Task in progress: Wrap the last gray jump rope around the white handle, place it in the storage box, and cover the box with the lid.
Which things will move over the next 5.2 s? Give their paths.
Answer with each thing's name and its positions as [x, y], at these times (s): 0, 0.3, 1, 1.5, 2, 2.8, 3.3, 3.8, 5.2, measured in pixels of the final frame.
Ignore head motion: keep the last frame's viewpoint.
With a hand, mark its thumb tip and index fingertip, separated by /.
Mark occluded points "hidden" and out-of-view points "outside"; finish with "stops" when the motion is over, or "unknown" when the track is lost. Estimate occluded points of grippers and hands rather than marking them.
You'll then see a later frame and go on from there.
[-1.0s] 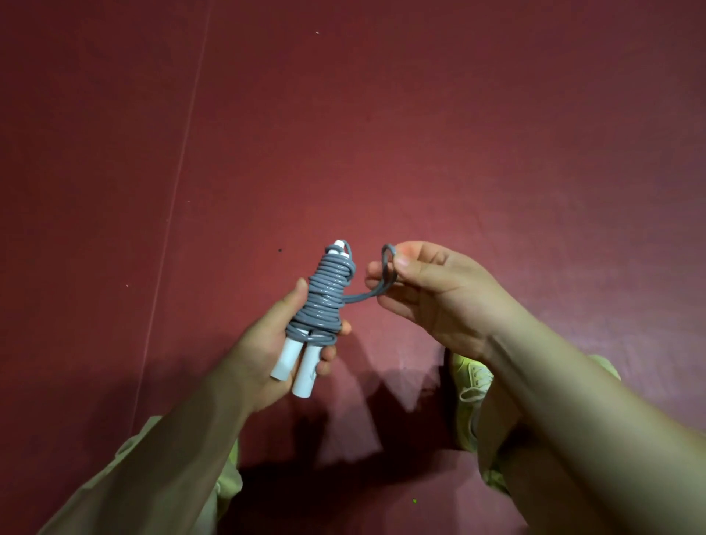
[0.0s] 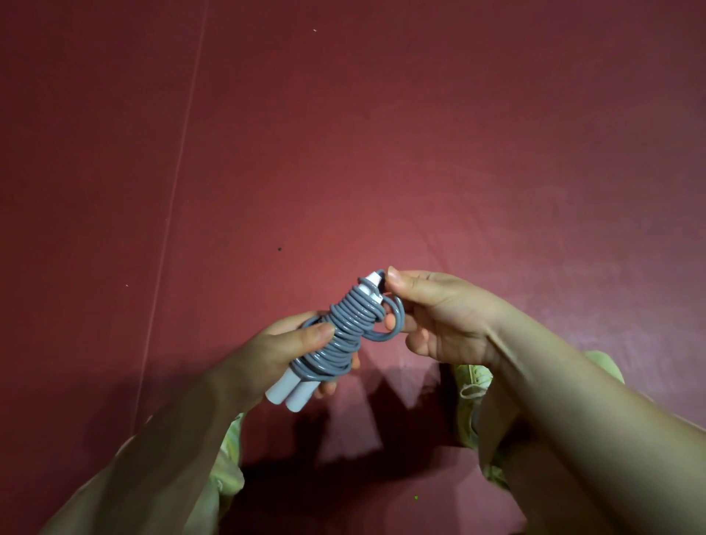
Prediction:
gray jump rope with white handles: [336, 340] [329, 353] [337, 345] [349, 325] [673, 350] outside outside outside outside
left hand: [341, 330]/[357, 343] [329, 334]/[355, 357] [333, 323]/[371, 353] [348, 303]/[373, 331] [681, 328]/[623, 334] outside outside outside [671, 489]/[656, 485]
right hand: [382, 276]/[366, 290] [378, 279]/[356, 300] [388, 257]/[405, 285] [409, 243]/[382, 286] outside outside outside outside outside

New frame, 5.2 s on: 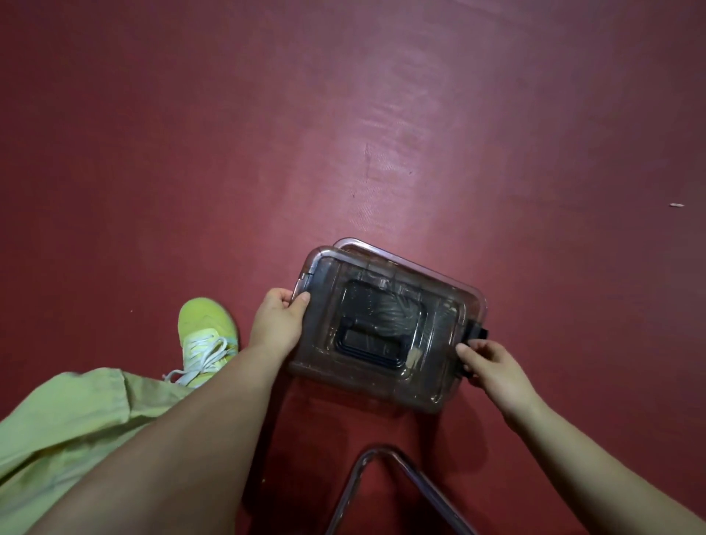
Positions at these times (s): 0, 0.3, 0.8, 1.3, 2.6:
translucent storage box lid with black handle: [377, 329] [385, 324] [392, 323] stops
left hand: [305, 292]/[298, 301] [311, 301]/[304, 285] [316, 307]/[314, 282] [322, 292]/[296, 265] [348, 301]/[327, 268]
right hand: [455, 347]/[457, 353] [453, 339]/[467, 328] [463, 348]/[475, 314] [463, 340]/[493, 316] [427, 320]/[439, 315]

